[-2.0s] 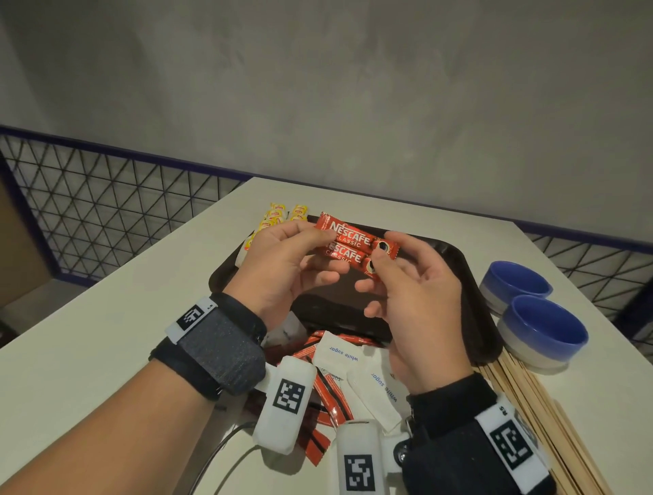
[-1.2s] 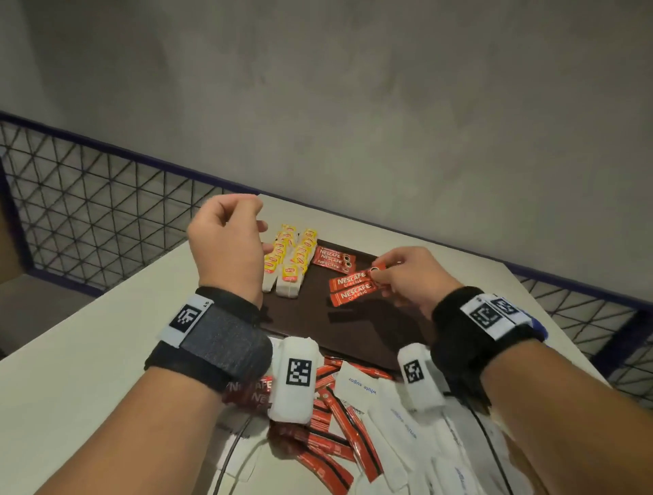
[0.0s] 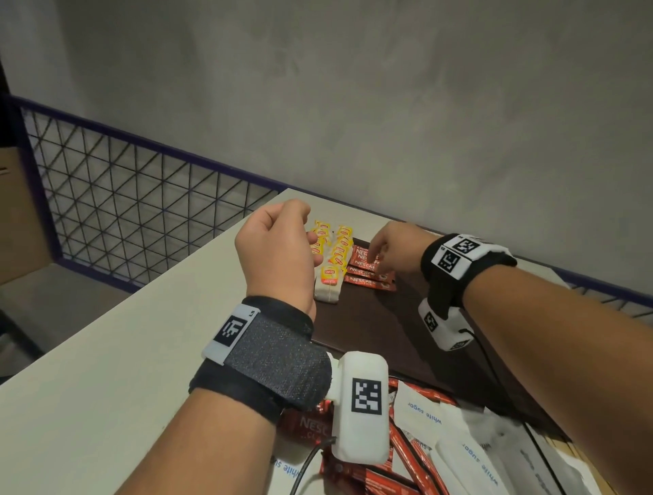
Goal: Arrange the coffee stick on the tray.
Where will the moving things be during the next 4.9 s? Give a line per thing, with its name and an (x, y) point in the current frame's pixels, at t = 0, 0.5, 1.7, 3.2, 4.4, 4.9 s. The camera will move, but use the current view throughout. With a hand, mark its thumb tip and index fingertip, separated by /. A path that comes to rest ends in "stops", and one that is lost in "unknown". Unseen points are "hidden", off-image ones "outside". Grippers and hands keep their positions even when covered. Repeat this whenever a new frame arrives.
bunch of red Nescafe coffee sticks: (413, 457) (413, 457) (416, 463) outside outside outside
left hand: (300, 208)/(309, 209) (305, 210)/(315, 212) (411, 246)/(411, 252) (375, 477)/(352, 453) (378, 446)/(327, 427) outside
right hand: (377, 271)/(368, 262) (369, 284)/(367, 277) (400, 438)/(420, 428) outside outside outside

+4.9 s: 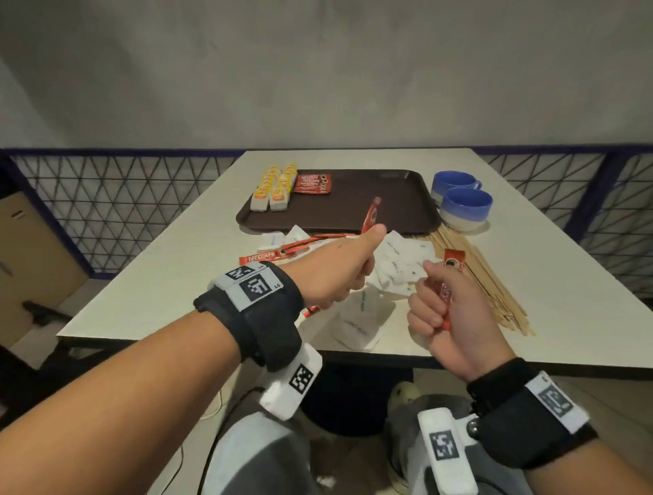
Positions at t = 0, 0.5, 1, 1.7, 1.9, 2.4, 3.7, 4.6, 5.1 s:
bunch of red Nescafe coffee sticks: (449, 288) (446, 288) (433, 281) (447, 272) (445, 271) (435, 277) (447, 284) (435, 281) (432, 281)
small bunch of red coffee sticks: (306, 242) (306, 242) (306, 242) (306, 242) (306, 242) (306, 242) (355, 227) (349, 225) (346, 229)
left hand: (385, 226)/(363, 273) (389, 272)/(386, 288) (426, 247)/(446, 246) (301, 299)/(308, 269) (297, 293)/(300, 288) (317, 278)/(317, 287) (322, 246)/(337, 237) (313, 253)/(321, 244) (310, 252)/(317, 242)
right hand: (422, 264)/(440, 292) (432, 271)/(436, 280) (391, 284)/(388, 287) (421, 259)/(405, 262) (418, 262)/(405, 270) (404, 270)/(398, 279) (448, 244)/(439, 258) (413, 253)/(413, 269) (411, 252)/(410, 267)

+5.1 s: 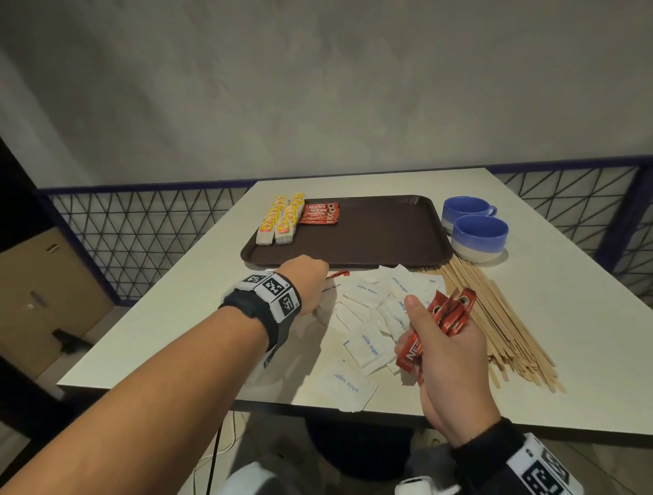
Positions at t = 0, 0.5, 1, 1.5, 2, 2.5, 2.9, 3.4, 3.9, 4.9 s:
bunch of red Nescafe coffee sticks: (437, 328) (437, 327) (437, 329) (435, 329) (436, 329) (434, 327) (412, 341) (379, 336) (414, 315) (298, 195)
small bunch of red coffee sticks: (338, 275) (326, 278) (330, 274) (343, 269) (301, 237) (249, 290) (260, 286) (304, 331) (302, 242) (256, 187)
left hand: (310, 290)/(319, 278) (303, 272)/(313, 263) (330, 250)/(326, 258) (342, 281)/(325, 280) (284, 242)/(289, 249) (267, 308)/(242, 304) (258, 295)/(246, 300) (300, 330)/(283, 344) (339, 248)/(307, 275) (301, 184)/(312, 191)
right hand: (412, 296)/(412, 311) (411, 297)/(411, 307) (413, 296)/(410, 314) (412, 297)/(410, 314) (412, 298)/(412, 315) (408, 296)/(411, 316) (383, 335)/(386, 351) (349, 335)/(349, 338) (381, 298)/(382, 317) (290, 165)/(286, 182)

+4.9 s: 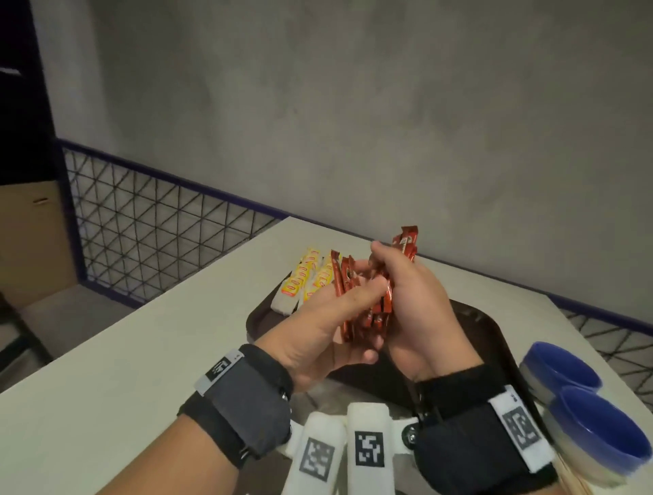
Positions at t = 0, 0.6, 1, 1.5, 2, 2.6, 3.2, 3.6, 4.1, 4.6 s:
bunch of red Nescafe coffee sticks: (372, 291) (356, 295) (325, 276) (292, 268) (283, 261) (279, 264) (283, 264) stops
red Nescafe coffee stick: (406, 248) (384, 263) (408, 274) (429, 235) (386, 283) (357, 301) (351, 303) (351, 308) stops
red Nescafe coffee stick: hidden hidden (343, 273) (305, 263) (297, 260) (295, 263) (301, 264) (301, 266) stops
left hand: (392, 285)/(394, 292) (377, 303)/(376, 308) (348, 279)/(349, 283) (312, 266)/(314, 277) (304, 262)/(306, 273) (300, 264)/(304, 277) (305, 266)/(308, 278) (307, 268)/(310, 280) stops
right hand: (372, 242)/(357, 261) (373, 254)/(337, 270) (410, 258)/(373, 263) (419, 226)/(392, 238) (380, 296)/(380, 290) (363, 298)/(364, 294) (354, 301)/(359, 299) (356, 299)/(360, 299) (346, 310)/(354, 307) (346, 308)/(353, 305)

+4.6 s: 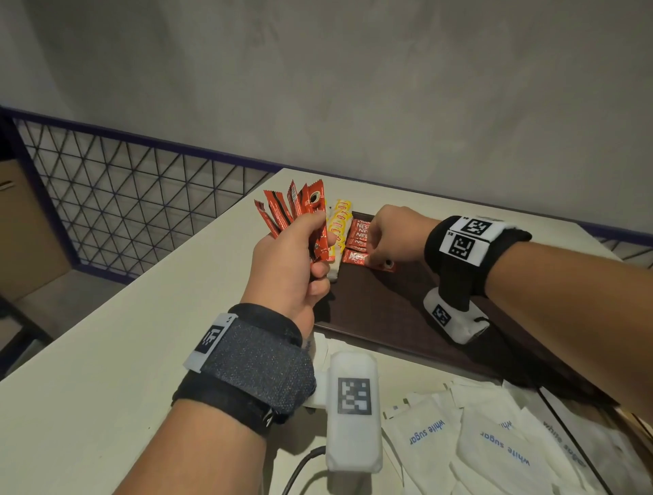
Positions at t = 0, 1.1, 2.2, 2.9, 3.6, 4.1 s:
bunch of red Nescafe coffee sticks: (296, 215) (315, 218) (283, 212) stops
red Nescafe coffee stick: (318, 215) (345, 218) (373, 263) (374, 267) (371, 280) (370, 264)
left hand: (325, 216)/(329, 231) (349, 227)/(341, 231) (324, 219)/(324, 229) stops
right hand: (366, 260)/(373, 256) (357, 177)/(349, 192) (388, 263)/(391, 262) (368, 269)/(372, 261) (363, 286)/(369, 274) (363, 270)/(364, 254)

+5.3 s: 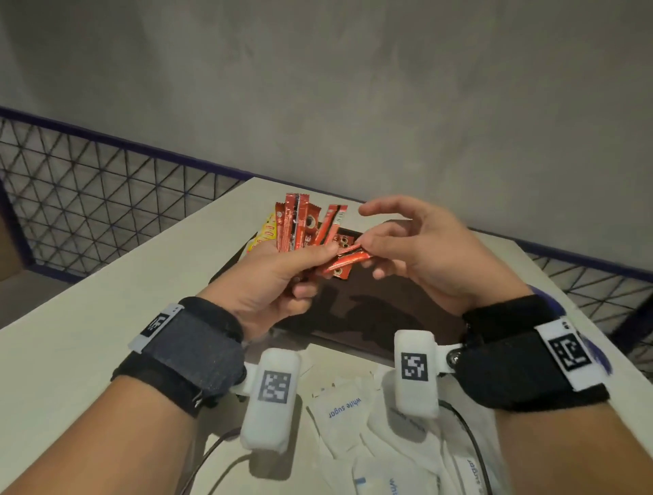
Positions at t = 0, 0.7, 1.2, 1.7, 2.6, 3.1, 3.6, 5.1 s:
bunch of red Nescafe coffee sticks: (303, 230) (287, 225) (281, 219) (254, 212) (241, 202) (241, 204) (240, 203) (290, 215)
red Nescafe coffee stick: (348, 258) (347, 243) (344, 237) (335, 247) (324, 269) (320, 274) (317, 271) (334, 281)
red Nescafe coffee stick: (329, 226) (308, 218) (302, 213) (271, 204) (253, 191) (254, 194) (252, 195) (353, 238)
left hand: (338, 251)/(336, 257) (321, 241)/(328, 245) (318, 238)/(319, 243) (300, 224)/(293, 234) (276, 210)/(284, 220) (278, 213)/(283, 224) (278, 214)/(283, 226) (337, 244)/(333, 232)
right hand: (363, 242)/(362, 216) (377, 237)/(364, 230) (369, 221)/(366, 230) (362, 243)/(363, 253) (347, 273)/(349, 265) (332, 283)/(342, 274) (334, 282)/(340, 269) (369, 231)/(360, 220)

